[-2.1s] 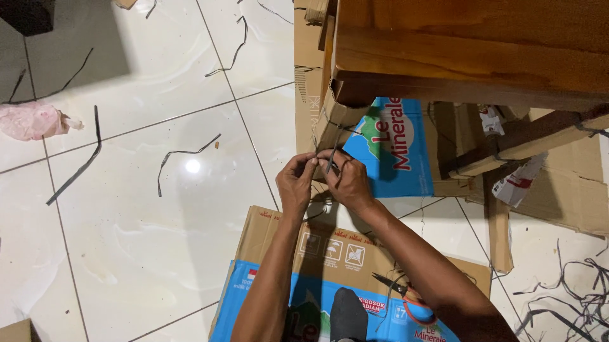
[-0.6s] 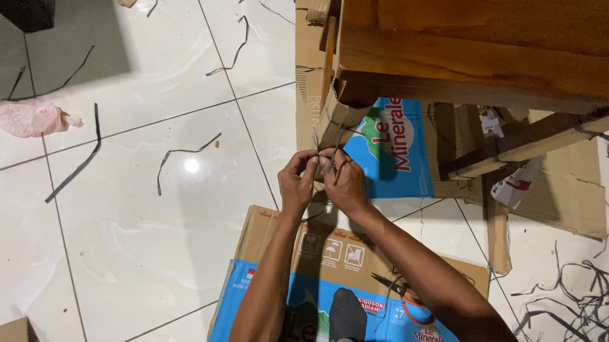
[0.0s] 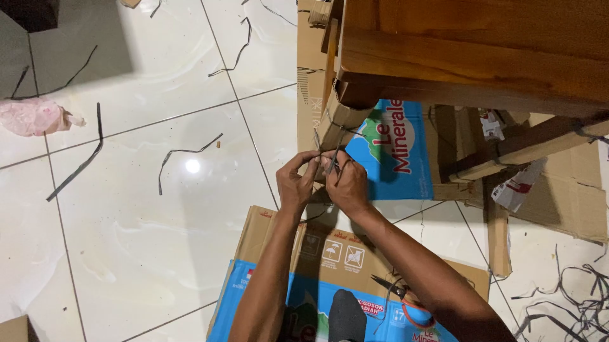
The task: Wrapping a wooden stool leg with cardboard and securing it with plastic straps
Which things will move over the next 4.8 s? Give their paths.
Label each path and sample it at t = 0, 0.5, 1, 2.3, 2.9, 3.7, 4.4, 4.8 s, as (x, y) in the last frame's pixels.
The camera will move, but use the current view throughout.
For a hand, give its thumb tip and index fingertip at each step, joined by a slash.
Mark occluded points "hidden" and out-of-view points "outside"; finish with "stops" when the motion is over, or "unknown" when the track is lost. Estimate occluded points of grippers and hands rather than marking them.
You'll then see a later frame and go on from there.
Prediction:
thin black plastic strap: (316, 217) (316, 217) (316, 217) (316, 217) (316, 217) (336, 208) (352, 187) (345, 184)
left hand: (315, 156)/(318, 152) (311, 154)/(315, 151) (311, 149)/(314, 147) (315, 173)/(307, 138) (327, 174)/(322, 149) (326, 178)/(304, 154) (347, 187)/(348, 179) (322, 177)/(326, 177)
right hand: (326, 157)/(325, 158) (330, 162)/(324, 160) (335, 166)/(331, 167) (340, 172)/(344, 165) (329, 174)/(337, 184) (336, 217)/(337, 222) (355, 193)/(353, 195) (365, 187)/(367, 187)

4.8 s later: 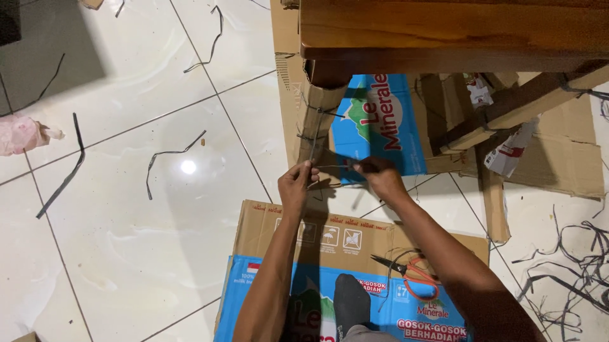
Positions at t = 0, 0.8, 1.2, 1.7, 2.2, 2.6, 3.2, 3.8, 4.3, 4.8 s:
thin black plastic strap: (331, 166) (320, 171) (329, 155) hidden hidden hidden (305, 165) (314, 166) stops
left hand: (309, 161)/(314, 161) (299, 152)/(302, 157) (313, 157)/(295, 130) (307, 160)/(298, 133) (299, 122)/(296, 126) (295, 135)/(298, 130) (293, 146)/(292, 150) (299, 158)/(298, 157) (302, 157)/(301, 157) (301, 161)/(300, 163)
right hand: (353, 167)/(356, 167) (338, 165)/(343, 172) (343, 141)/(341, 141) (320, 131)/(321, 132) (321, 131)/(319, 135) (328, 129)/(324, 135) (335, 156)/(332, 144) (320, 155)/(321, 153) (316, 158)/(313, 165) (311, 155)/(312, 162)

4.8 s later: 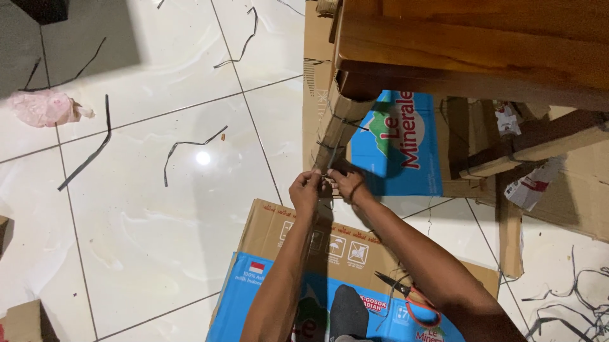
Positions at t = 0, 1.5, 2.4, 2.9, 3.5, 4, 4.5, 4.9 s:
right hand: (326, 166)/(326, 173) (331, 174)/(331, 178) (322, 170)/(318, 178) (323, 176)/(322, 177) (332, 180)/(329, 172) (325, 176)/(325, 173) (330, 171)/(331, 176) (331, 171)/(335, 181)

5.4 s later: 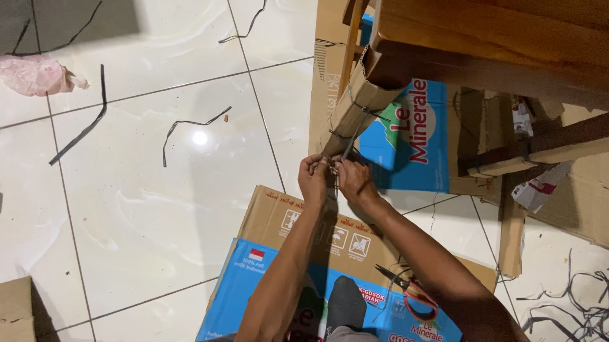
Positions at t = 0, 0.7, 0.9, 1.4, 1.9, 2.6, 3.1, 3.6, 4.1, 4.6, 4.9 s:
thin black plastic strap: (330, 163) (334, 167) (333, 166) (339, 170) (342, 172) (341, 173) (344, 176) (341, 174) stops
left hand: (326, 159)/(321, 156) (326, 161)/(327, 161) (320, 157)/(323, 159) (338, 166)/(340, 165) (331, 163)/(334, 164) (335, 168)/(339, 169) (338, 169)/(341, 171) (338, 170)/(340, 171) (333, 166)/(336, 167) stops
right hand: (336, 162)/(336, 164) (340, 168)/(346, 175) (344, 160)/(349, 164) (337, 155)/(346, 164) (343, 170)/(348, 179) (344, 171)/(345, 174) (343, 169)/(345, 165) (340, 170)/(341, 168) (339, 170)/(343, 175) (340, 166)/(345, 171) (341, 164)/(342, 166)

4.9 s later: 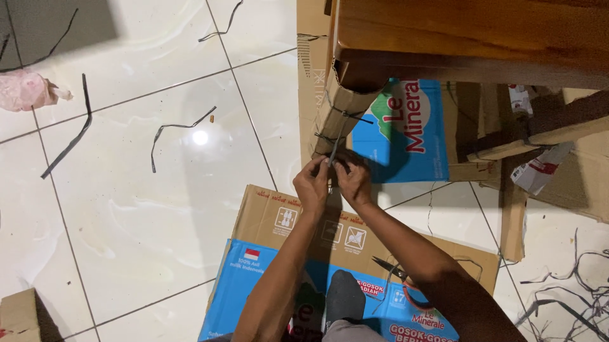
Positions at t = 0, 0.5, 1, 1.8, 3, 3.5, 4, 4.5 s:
right hand: (331, 157)/(333, 158) (336, 162)/(340, 170) (332, 160)/(335, 157) (338, 167)/(345, 166) (338, 164)/(341, 179) (339, 162)/(339, 176) (335, 161)/(332, 169) (339, 163)/(334, 170)

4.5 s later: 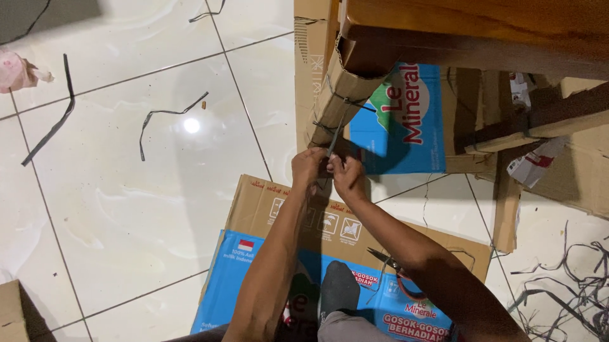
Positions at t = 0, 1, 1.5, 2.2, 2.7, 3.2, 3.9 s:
left hand: (329, 153)/(329, 153) (317, 151)/(316, 148) (314, 150)/(315, 147) (323, 152)/(322, 145) (325, 150)/(325, 149) (324, 147)/(328, 153) (330, 151)/(328, 153)
right hand: (335, 156)/(330, 163) (334, 157)/(331, 159) (331, 151)/(330, 149) (334, 151)/(331, 150) (338, 152)/(336, 152) stops

